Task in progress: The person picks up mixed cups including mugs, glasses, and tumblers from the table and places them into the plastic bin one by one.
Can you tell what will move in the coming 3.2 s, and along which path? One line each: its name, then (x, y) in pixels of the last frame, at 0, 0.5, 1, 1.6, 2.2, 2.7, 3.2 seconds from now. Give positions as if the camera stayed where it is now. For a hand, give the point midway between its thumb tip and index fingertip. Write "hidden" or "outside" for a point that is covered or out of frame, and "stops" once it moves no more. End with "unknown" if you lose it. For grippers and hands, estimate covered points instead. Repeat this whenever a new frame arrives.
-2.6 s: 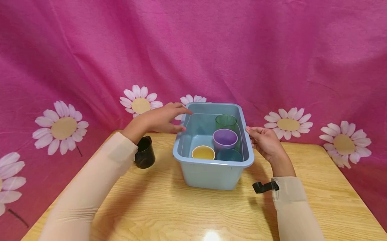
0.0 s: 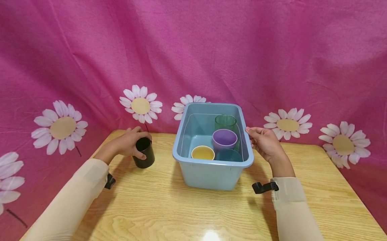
black mug: (143, 153) (145, 152) (147, 149) (145, 143) (143, 136) (142, 128) (142, 120)
left hand: (153, 148) (155, 148) (156, 146) (154, 142) (152, 134) (151, 126) (150, 119)

